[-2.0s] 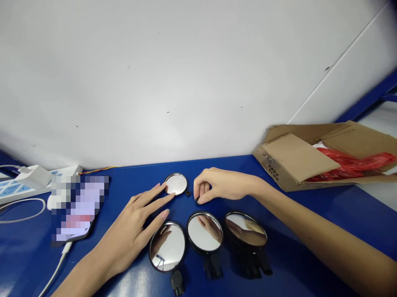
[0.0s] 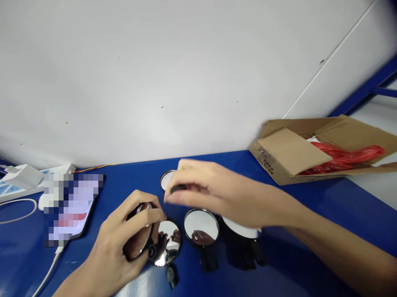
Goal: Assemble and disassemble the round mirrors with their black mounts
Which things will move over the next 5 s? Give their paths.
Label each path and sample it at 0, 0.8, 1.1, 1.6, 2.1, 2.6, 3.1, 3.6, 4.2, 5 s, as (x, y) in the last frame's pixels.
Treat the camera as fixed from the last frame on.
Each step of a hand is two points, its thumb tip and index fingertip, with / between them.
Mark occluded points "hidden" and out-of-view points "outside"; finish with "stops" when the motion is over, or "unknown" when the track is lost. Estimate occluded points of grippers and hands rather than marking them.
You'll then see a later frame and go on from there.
round mirror with black rim: (138, 233) (142, 225) (144, 224) (145, 224) (144, 222) (150, 226) (192, 167) (194, 171) stops
round mirror with black rim: (166, 243) (166, 243) (166, 243) (166, 243) (166, 243) (166, 243) (166, 243) (166, 243) (163, 242) (158, 223)
black plastic mount: (179, 190) hidden hidden (201, 193) stops
black plastic mount: (172, 275) (172, 275) (172, 275) (172, 275) (172, 275) (172, 275) (172, 275) (172, 275) (172, 276) (177, 241)
left hand: (148, 225)/(165, 223) (147, 222)/(167, 210) (148, 221)/(168, 209) (151, 218)/(170, 210) (156, 218)/(162, 200) (159, 228)/(166, 197) (157, 205)/(151, 180) (157, 207)/(154, 183) (170, 243)/(170, 196) (160, 238)/(165, 194)
right hand: (167, 200)/(169, 208) (191, 190)/(198, 188) (194, 194)/(204, 190) (196, 190)/(206, 194) (160, 230)/(180, 229) (180, 248)/(177, 250) (195, 175)/(206, 180) (198, 185)/(212, 187) (196, 177)/(195, 179) (166, 205)/(182, 205)

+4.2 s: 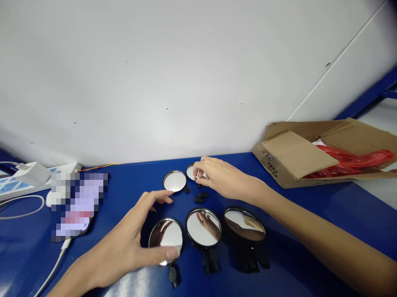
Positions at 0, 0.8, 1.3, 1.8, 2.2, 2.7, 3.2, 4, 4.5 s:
round mirror with black rim: (166, 241) (161, 222) (149, 217) (144, 238) (141, 213) (145, 215) (149, 216) (150, 217) (145, 222)
black plastic mount: (174, 275) (180, 241) (167, 222) (171, 245) (201, 168) (213, 177) (212, 179) (205, 189) (205, 190)
left hand: (173, 242)/(173, 196) (163, 237)/(168, 194) (159, 219)/(166, 191) (158, 226)/(167, 225) (155, 204)/(158, 194) (153, 212)/(160, 194) (152, 215)/(163, 196) (154, 214)/(164, 196) (160, 218)/(165, 205)
right hand: (199, 178)/(198, 180) (169, 204)/(185, 205) (163, 229)/(170, 222) (162, 281)/(175, 268) (194, 173)/(193, 176) (212, 181)/(211, 181) (211, 183)/(212, 181) (214, 186)/(217, 193) (159, 257)/(152, 229)

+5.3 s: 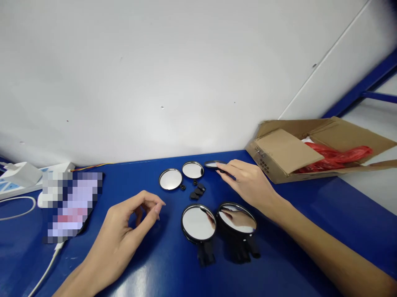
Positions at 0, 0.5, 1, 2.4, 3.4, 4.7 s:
round mirror with black rim: (198, 223) (198, 223) (198, 223) (194, 225) (180, 213) (160, 250)
black plastic mount: (207, 253) (207, 253) (207, 253) (207, 254) (204, 225) (226, 258)
left hand: (160, 204)/(160, 210) (163, 206)/(162, 215) (165, 211)/(165, 217) (178, 237)/(186, 240) (163, 225)/(174, 224) (164, 246)/(174, 258)
right hand: (223, 170)/(216, 166) (221, 179)/(217, 177) (216, 183)/(217, 182) (216, 182)/(219, 192) (193, 223)/(209, 229) (209, 262)/(204, 270)

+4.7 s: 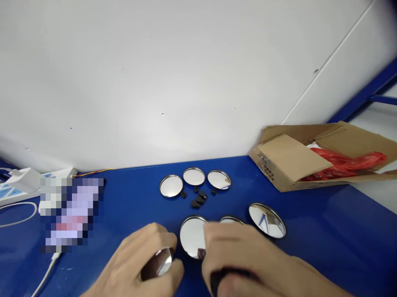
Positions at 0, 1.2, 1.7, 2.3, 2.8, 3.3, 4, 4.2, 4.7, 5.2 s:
round mirror with black rim: (158, 264) (159, 266) (163, 271) (217, 176) stops
round mirror with black rim: (267, 220) (267, 220) (267, 220) hidden hidden hidden (267, 220) (269, 218) (203, 223) (158, 229)
black plastic mount: (226, 277) hidden (210, 203) stops
left hand: (161, 260)/(171, 273) (159, 246)/(177, 233) (178, 270)/(182, 237) (164, 227)/(161, 198) (170, 232)/(167, 206) (169, 235)/(170, 209) (170, 238)/(170, 211) (170, 235)/(171, 211) (169, 238)/(173, 207) (171, 229)/(165, 225)
right hand: (207, 282)/(203, 290) (209, 200)/(210, 194) outside/(173, 289) (229, 181)/(228, 188) (225, 187)/(221, 186) (220, 191)/(220, 188) (263, 227)/(256, 207) (260, 222)/(253, 210) (212, 232)/(190, 210) (172, 253)/(186, 249)

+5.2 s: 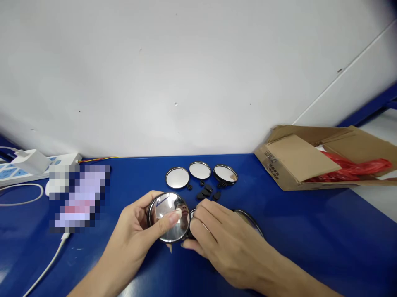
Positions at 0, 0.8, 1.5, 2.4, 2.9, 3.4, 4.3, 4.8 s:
round mirror with black rim: (169, 217) (166, 210) (172, 220) (171, 218) (171, 218) (171, 218) (170, 215) (195, 199)
left hand: (185, 218)/(177, 214) (180, 210)/(175, 202) (186, 222)/(180, 210) (187, 214)/(179, 209) (186, 222)/(180, 209) (186, 214)/(180, 211) (188, 218)/(183, 200) (170, 204)/(177, 183)
right hand: (186, 240)/(197, 238) (219, 180)/(217, 185) (209, 201)/(206, 201) (214, 198)/(206, 188) (220, 184)/(211, 183) (227, 174)/(223, 174) (202, 232)/(192, 211) (221, 217)/(204, 208)

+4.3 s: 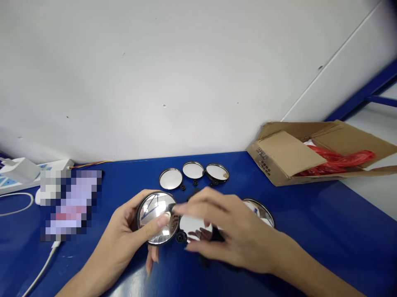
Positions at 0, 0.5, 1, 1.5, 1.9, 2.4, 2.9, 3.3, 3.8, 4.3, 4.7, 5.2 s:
round mirror with black rim: (158, 218) (181, 199) (193, 169) stops
round mirror with black rim: (259, 213) (259, 213) (259, 213) (259, 213) (259, 213) (259, 213) (262, 211) (190, 233) (158, 205) (168, 211) (158, 193) (158, 197)
black plastic mount: hidden hidden hidden hidden hidden hidden hidden hidden (190, 212) (187, 225) (191, 211) (195, 199)
left hand: (176, 219)/(174, 201) (158, 206)/(167, 185) (150, 199)/(163, 182) (155, 204)/(168, 189) (158, 206)/(169, 192) (158, 207)/(169, 194) (164, 210)/(172, 198) (177, 240)/(184, 215) (162, 202)/(168, 214) (166, 210)/(172, 219) (158, 192)/(155, 214) (159, 193)/(152, 223)
right hand: (190, 232)/(179, 212) (208, 216)/(190, 208) (199, 176)/(198, 182) (198, 176)/(195, 176) (194, 181)/(195, 179) (233, 183)/(240, 181) (251, 205)/(263, 205) (195, 243)/(167, 204) (170, 221)/(189, 219) (180, 248)/(190, 245) (209, 171)/(206, 180) (194, 194)/(194, 196)

